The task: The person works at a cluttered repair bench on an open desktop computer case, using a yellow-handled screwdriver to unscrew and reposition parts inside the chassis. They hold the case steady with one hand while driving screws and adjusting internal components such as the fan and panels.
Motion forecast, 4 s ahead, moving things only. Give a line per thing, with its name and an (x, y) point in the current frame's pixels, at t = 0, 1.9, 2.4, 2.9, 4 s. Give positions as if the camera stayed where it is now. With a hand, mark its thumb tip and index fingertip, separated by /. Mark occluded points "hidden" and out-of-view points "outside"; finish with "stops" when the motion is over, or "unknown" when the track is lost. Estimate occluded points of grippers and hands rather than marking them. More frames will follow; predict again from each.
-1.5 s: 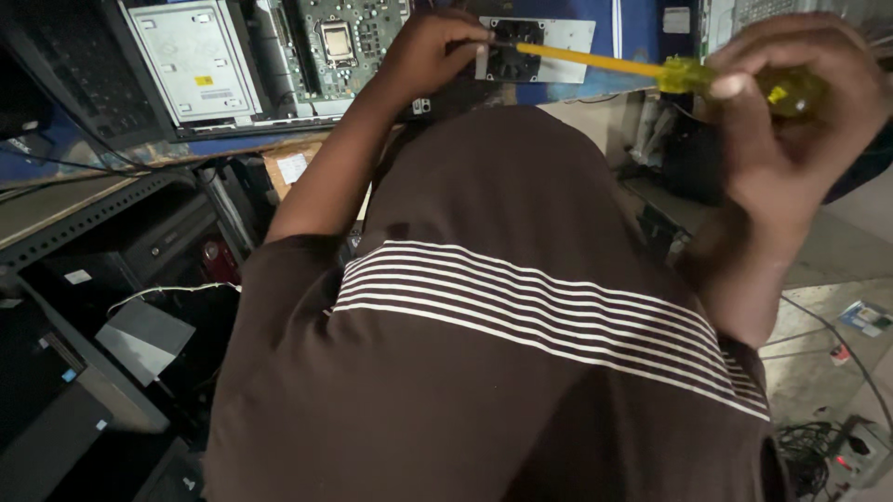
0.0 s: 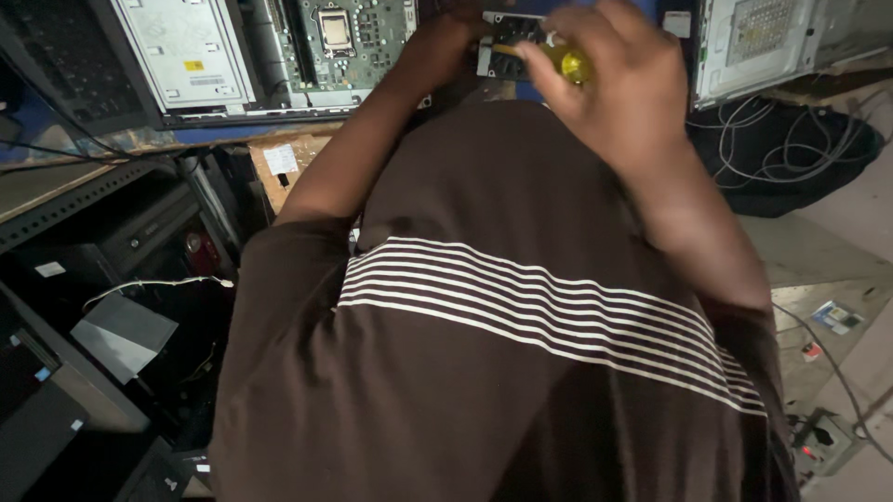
yellow-handled screwdriver: (547, 59) (606, 82) (632, 98) (670, 76) (630, 76)
left hand: (477, 57)/(493, 36) (575, 60)/(585, 37) (602, 77)/(611, 50) (617, 65)/(624, 38) (607, 67)/(610, 56)
right hand: (531, 52)/(558, 37) (659, 100)/(697, 96) (701, 98)/(722, 78) (707, 71)/(769, 62) (694, 47)/(726, 50)

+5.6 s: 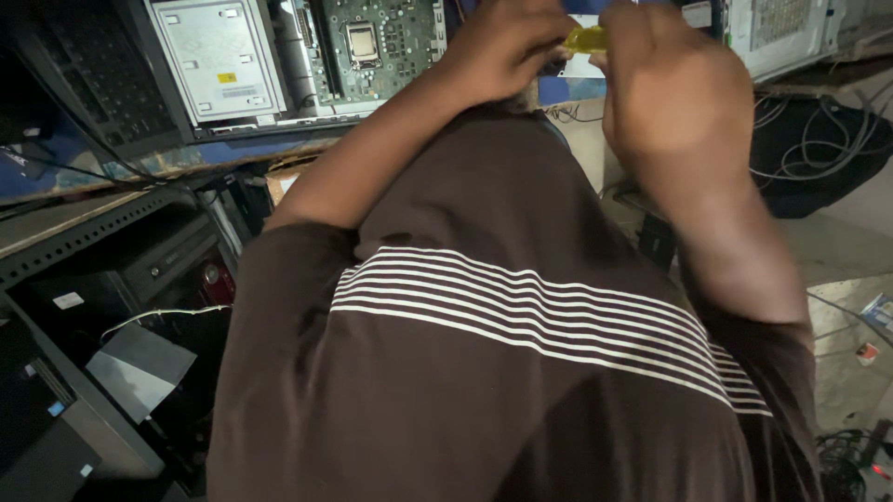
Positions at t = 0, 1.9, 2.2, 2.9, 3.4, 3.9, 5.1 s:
yellow-handled screwdriver: (585, 40) (582, 91) (582, 90) (585, 97) (566, 88) (536, 94) (525, 92)
right hand: (605, 66)/(618, 35) (574, 161)/(584, 186) (573, 160)/(583, 186) (578, 162)/(588, 188) (573, 160)/(585, 177) (573, 159)/(585, 175) (580, 146)/(581, 144)

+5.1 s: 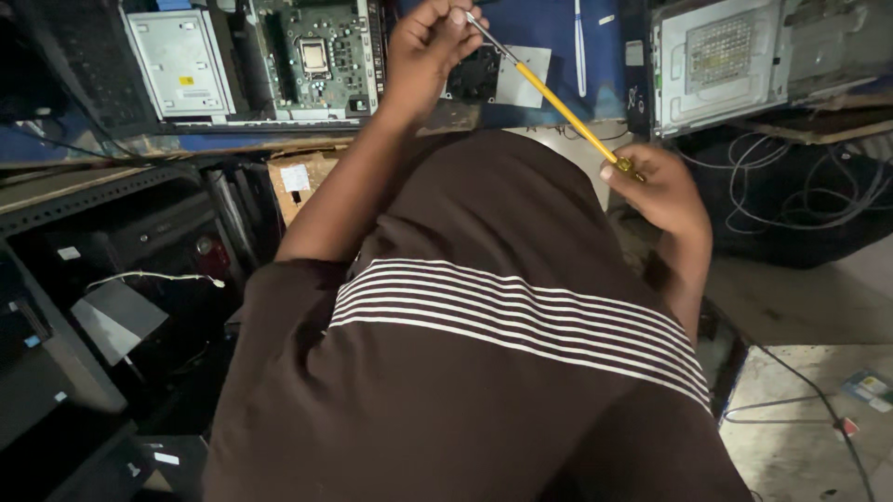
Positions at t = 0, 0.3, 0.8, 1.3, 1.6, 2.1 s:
yellow-handled screwdriver: (567, 113) (618, 120) (663, 105) (609, 80) (604, 81) (601, 86)
left hand: (454, 16)/(468, 10) (458, 46)/(467, 42) (496, 75)/(524, 58) (492, 71)/(527, 59) (492, 76)/(528, 61) (501, 75)/(536, 63)
right hand: (612, 170)/(615, 167) (777, 165)/(743, 157) (749, 116)/(761, 107) (632, 78)/(658, 71) (629, 82)/(646, 72) (596, 89)/(618, 77)

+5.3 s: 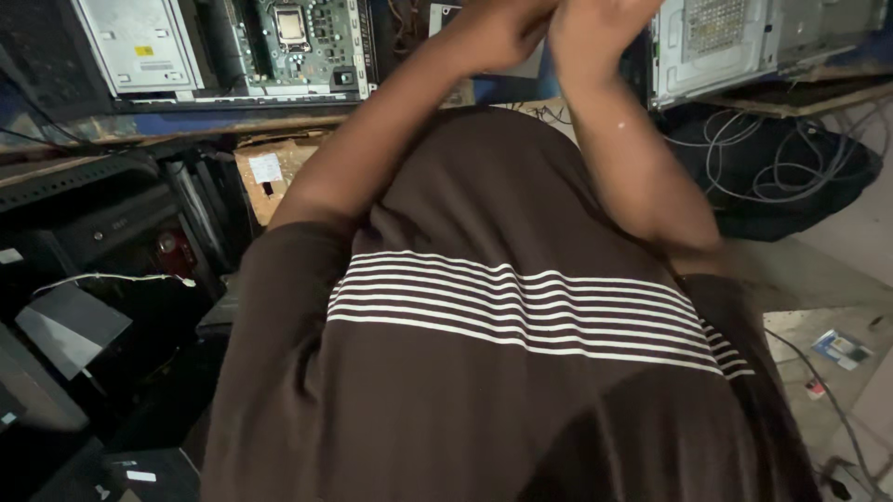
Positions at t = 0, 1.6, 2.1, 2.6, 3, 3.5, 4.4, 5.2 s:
yellow-handled screwdriver: hidden (540, 102) (546, 106) (538, 110) (535, 110) (536, 111) (592, 139) (630, 143)

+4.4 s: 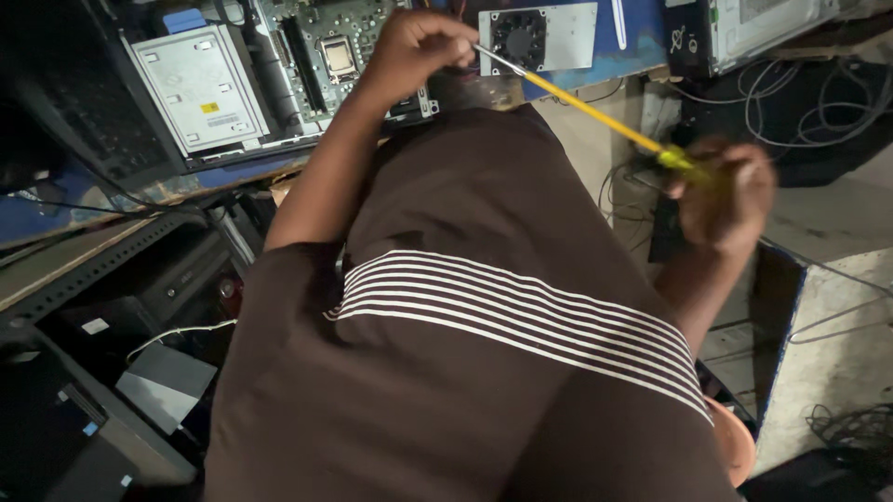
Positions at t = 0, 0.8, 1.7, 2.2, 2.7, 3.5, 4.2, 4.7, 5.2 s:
yellow-handled screwdriver: (614, 124) (653, 122) (646, 108) (657, 112) (665, 82) (614, 51) (612, 55) (577, 21) (552, 28)
left hand: (466, 44)/(476, 38) (474, 38)/(487, 22) (472, 41)/(480, 30) (480, 51)/(483, 38) (521, 40)/(525, 36) (516, 35)/(533, 28) (519, 57)/(547, 33) (519, 47)/(537, 38) (516, 48)/(540, 34)
right hand: (735, 167)/(715, 155) (812, 181)/(776, 183) (814, 150)/(760, 159) (822, 136)/(769, 156) (757, 70)/(734, 83) (657, 27)/(638, 37) (604, 30)/(627, 26) (597, 55)/(606, 22) (589, 52)/(581, 20)

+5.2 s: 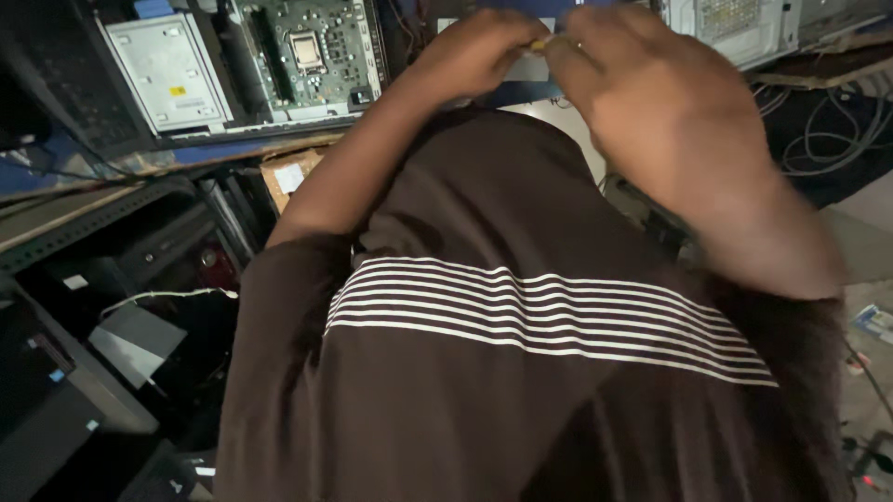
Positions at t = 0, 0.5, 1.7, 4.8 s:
yellow-handled screwdriver: (541, 45) (569, 8) (570, 31) (593, 44)
left hand: (520, 52)/(546, 39) (524, 44)/(528, 29) (531, 56)/(545, 36) unknown
right hand: (579, 75)/(573, 39) (544, 98)/(580, 57) (543, 54)/(602, 23) (606, 119)/(616, 129)

